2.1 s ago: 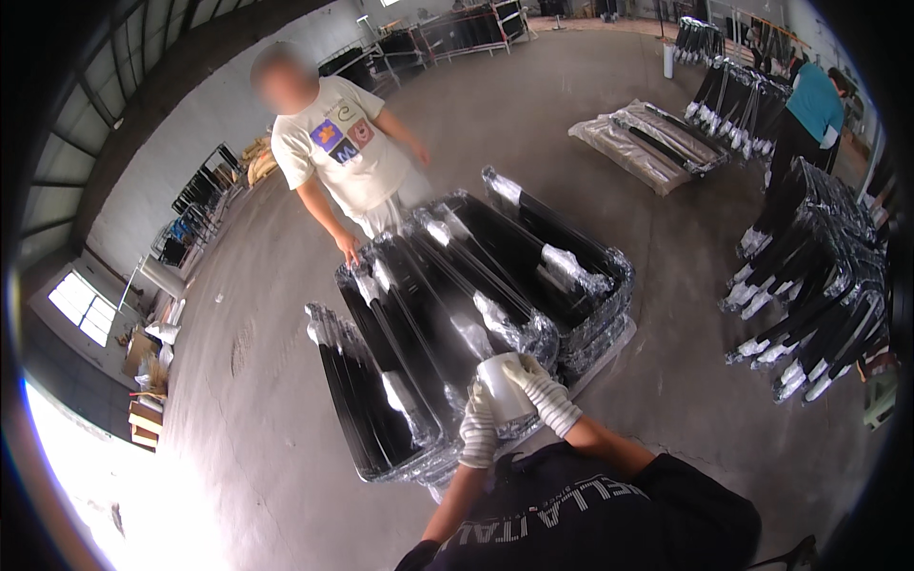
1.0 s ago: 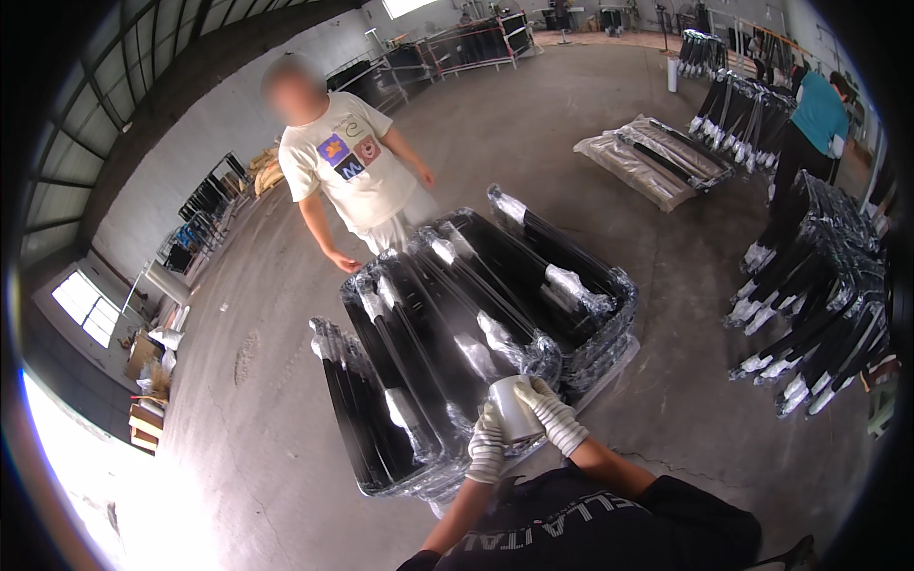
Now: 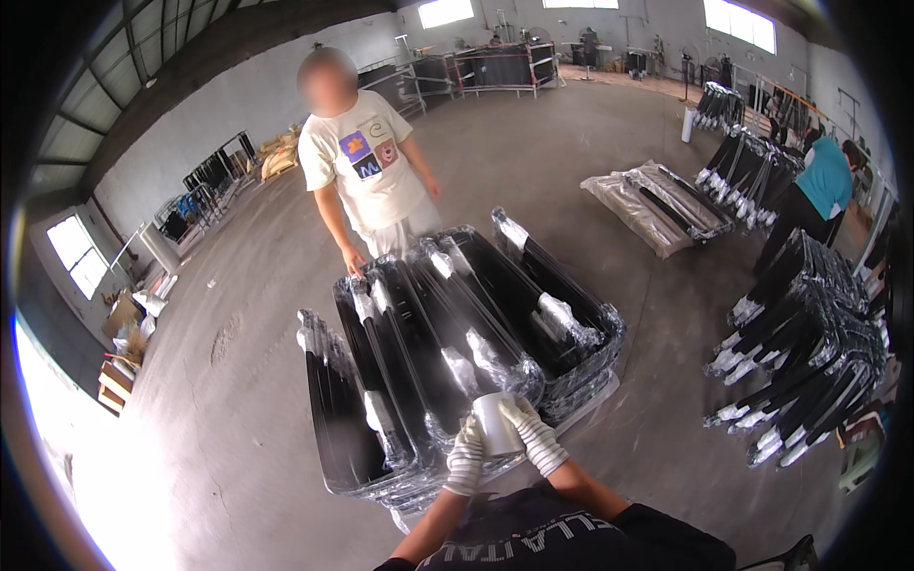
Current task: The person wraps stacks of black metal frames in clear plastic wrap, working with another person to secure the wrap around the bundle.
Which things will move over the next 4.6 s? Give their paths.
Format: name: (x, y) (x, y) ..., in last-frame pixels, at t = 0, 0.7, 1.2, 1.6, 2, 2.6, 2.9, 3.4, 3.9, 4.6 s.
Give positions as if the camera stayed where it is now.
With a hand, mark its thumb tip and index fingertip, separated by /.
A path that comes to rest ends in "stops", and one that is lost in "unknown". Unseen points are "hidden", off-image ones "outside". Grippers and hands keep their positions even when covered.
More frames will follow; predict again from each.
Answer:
roll of clear plastic wrap: (497, 425) (505, 434) (509, 433) (506, 432) (507, 432) (510, 431) (510, 429) (508, 428) (520, 412) (539, 409)
left hand: (471, 420)/(475, 417) (484, 432)/(488, 425) (486, 425)/(492, 424) (477, 439)/(477, 431) (474, 427)/(485, 417) (483, 431)/(488, 417) (478, 431)/(483, 417) (480, 428)/(487, 415) (456, 405)/(479, 404) (461, 405)/(483, 409)
right hand: (504, 402)/(500, 398) (501, 422)/(505, 409) (505, 420)/(507, 409) (503, 420)/(502, 411) (514, 413)/(504, 407) (511, 413)/(508, 406) (518, 412)/(507, 405) (508, 409)/(505, 403) (545, 388)/(518, 389) (562, 385)/(520, 387)

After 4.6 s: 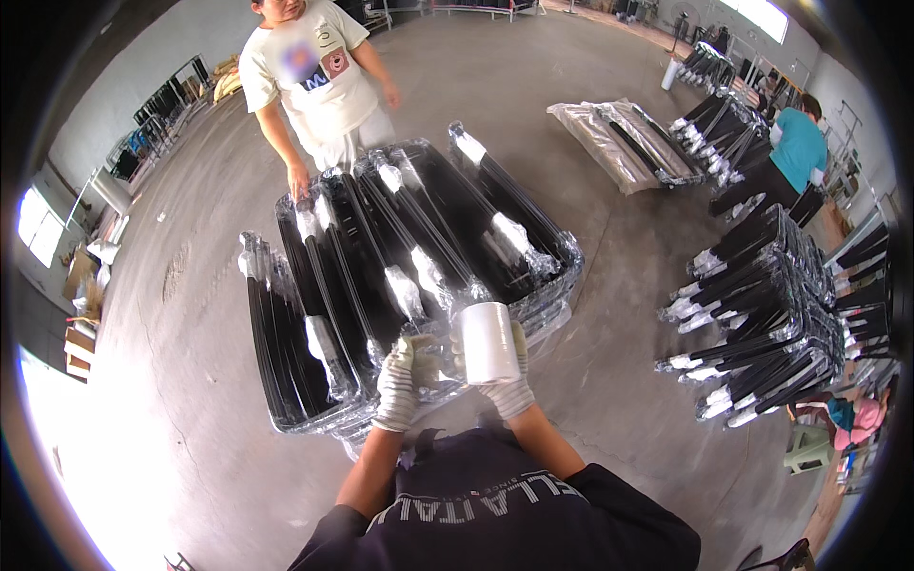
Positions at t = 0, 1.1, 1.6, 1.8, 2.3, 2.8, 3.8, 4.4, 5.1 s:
roll of clear plastic wrap: (488, 344) (547, 375) (540, 373) (527, 372) (521, 372) (518, 372) (519, 348) (522, 345) (510, 317)
left hand: (403, 336)/(428, 339) (498, 377)/(497, 372) (495, 389)/(499, 388) (484, 383)/(484, 390) (468, 384)/(477, 377) (488, 407)/(485, 381) (484, 392)/(484, 388) (478, 379)/(475, 366) (387, 321)/(400, 320)
right hand: (515, 319)/(468, 317) (510, 358)/(513, 333) (503, 369)/(508, 341) (491, 373)/(492, 340) (478, 371)/(478, 344) (473, 386)/(471, 361) (501, 336)/(479, 319) (481, 350)/(481, 319) (544, 299)/(479, 298)

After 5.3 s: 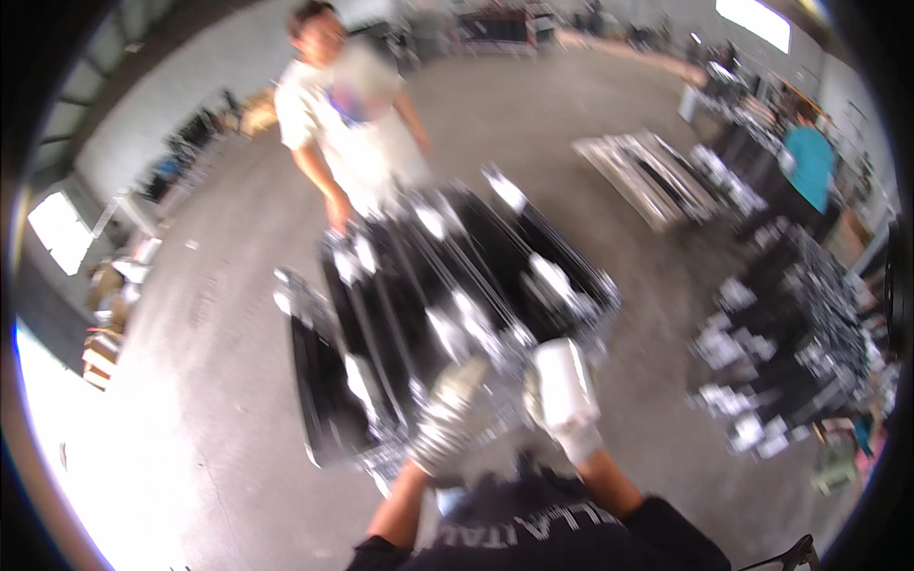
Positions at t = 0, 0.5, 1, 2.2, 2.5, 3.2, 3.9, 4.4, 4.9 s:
roll of clear plastic wrap: (564, 383) (568, 381) (590, 354) (641, 357) (628, 367) (586, 361) (535, 362) (527, 366) (528, 367)
left hand: (501, 413)/(489, 367) (539, 423)/(523, 371) (524, 358)/(530, 329) (581, 390)/(571, 325) (570, 389)/(546, 326) (533, 351)/(533, 338) (509, 343)/(508, 332) stops
right hand: (600, 366)/(550, 360) (594, 371)/(560, 360) (615, 344)/(579, 327) (673, 349)/(638, 324) (664, 358)/(624, 334) (628, 353)/(582, 328) (569, 342)/(538, 332) (562, 344)/(536, 333) (563, 348)/(534, 337)

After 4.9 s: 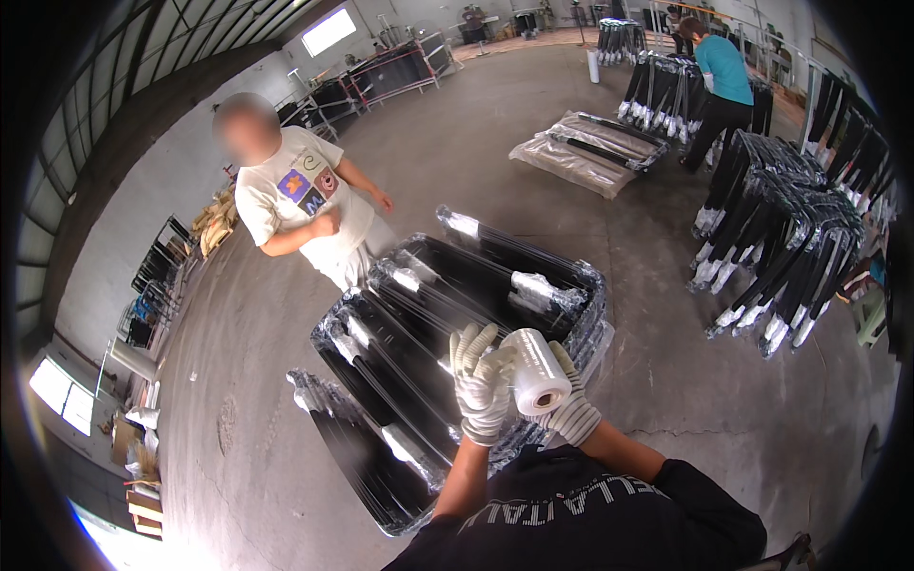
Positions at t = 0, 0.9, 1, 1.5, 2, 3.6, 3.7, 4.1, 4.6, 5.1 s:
roll of clear plastic wrap: (534, 371) (536, 380) (537, 382) (537, 388) (525, 393) (580, 393) (582, 394) (573, 407) (616, 456) (700, 498)
left hand: (514, 358)/(509, 352) (520, 369)/(516, 357) (520, 373)/(518, 360) (514, 374)/(513, 363) (496, 369)/(497, 366) (512, 373)/(522, 385) (513, 374)/(522, 389) (520, 390)/(527, 403) (594, 426)/(593, 431) (612, 420)/(612, 426)
right hand: (558, 341)/(528, 343) (556, 350)/(533, 350) (556, 350)/(533, 351) (549, 351)/(526, 354) (538, 367)/(521, 360) (629, 367)/(562, 362) (630, 369)/(563, 364) (614, 380)/(560, 380) (662, 450)/(624, 427) (729, 504)/(715, 476)

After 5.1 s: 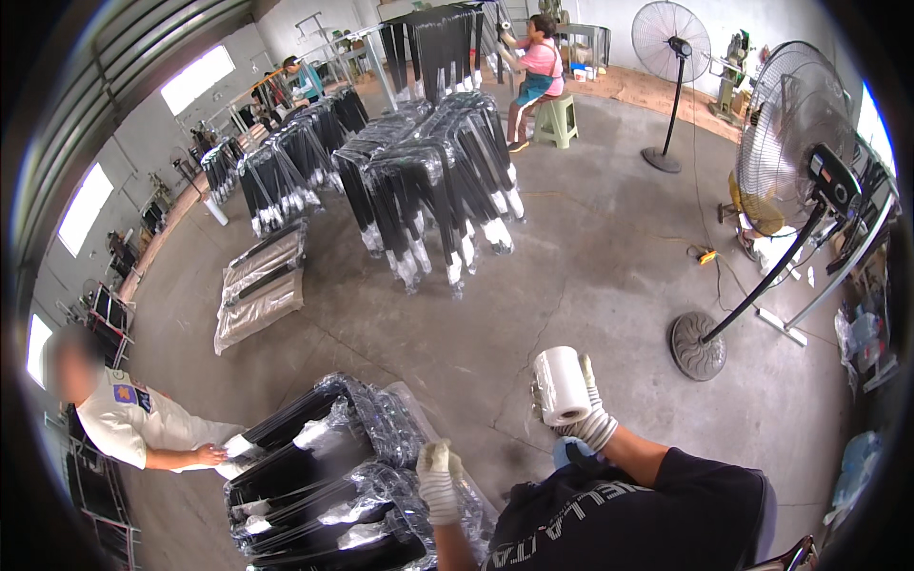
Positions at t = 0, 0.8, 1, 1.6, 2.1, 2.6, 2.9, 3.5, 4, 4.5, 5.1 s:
roll of clear plastic wrap: (561, 385) (579, 277) (573, 267) (500, 293) (454, 296) (436, 307) (445, 311) (442, 320) (461, 323) (473, 321) (460, 322)
left hand: (439, 444)/(447, 445) (595, 298)/(559, 257) (598, 281)/(557, 238) (498, 283)/(474, 266) (419, 301)/(451, 277) (398, 313)/(428, 276) (405, 313)/(443, 278) (403, 325)/(440, 289) (421, 327)/(452, 299) (443, 322)/(466, 301) (440, 317)/(445, 316)
right hand: (586, 355)/(546, 366) (597, 256)/(569, 262) (589, 247)/(560, 252) (515, 270)/(492, 267) (509, 302)/(479, 270) (510, 265)/(506, 253) (502, 244)/(468, 278) (485, 267)/(485, 275) (489, 253)/(493, 265) (490, 245)/(494, 256) (489, 250)/(499, 258)

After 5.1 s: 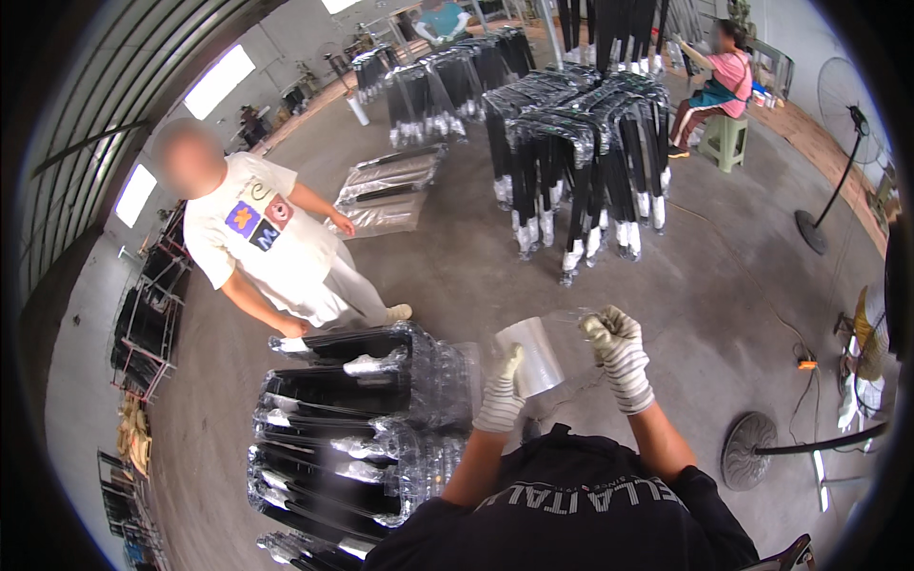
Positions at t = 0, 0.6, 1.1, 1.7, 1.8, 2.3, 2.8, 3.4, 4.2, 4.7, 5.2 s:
roll of clear plastic wrap: (530, 357) (530, 330) (541, 337) (561, 342) (565, 340) (581, 337) (555, 332) (471, 314) (507, 213) (474, 169) (431, 143)
left hand: (510, 346)/(520, 341) (543, 334)/(518, 311) (549, 339)/(536, 324) (568, 356)/(557, 338) (570, 355)/(559, 337) (564, 332)/(579, 332) (546, 345)/(559, 328) (468, 325)/(487, 317) (493, 210)/(504, 213) (442, 166)/(464, 172) (422, 150)/(422, 146)
right hand: (584, 316)/(591, 328) (581, 341)/(579, 342) (572, 353)/(573, 355) (550, 363)/(556, 347) (550, 356)/(561, 352) (555, 361)/(572, 338) (519, 349)/(523, 343) (422, 326)/(421, 318) (517, 195)/(513, 205) (482, 152)/(473, 172) (432, 134)/(436, 140)

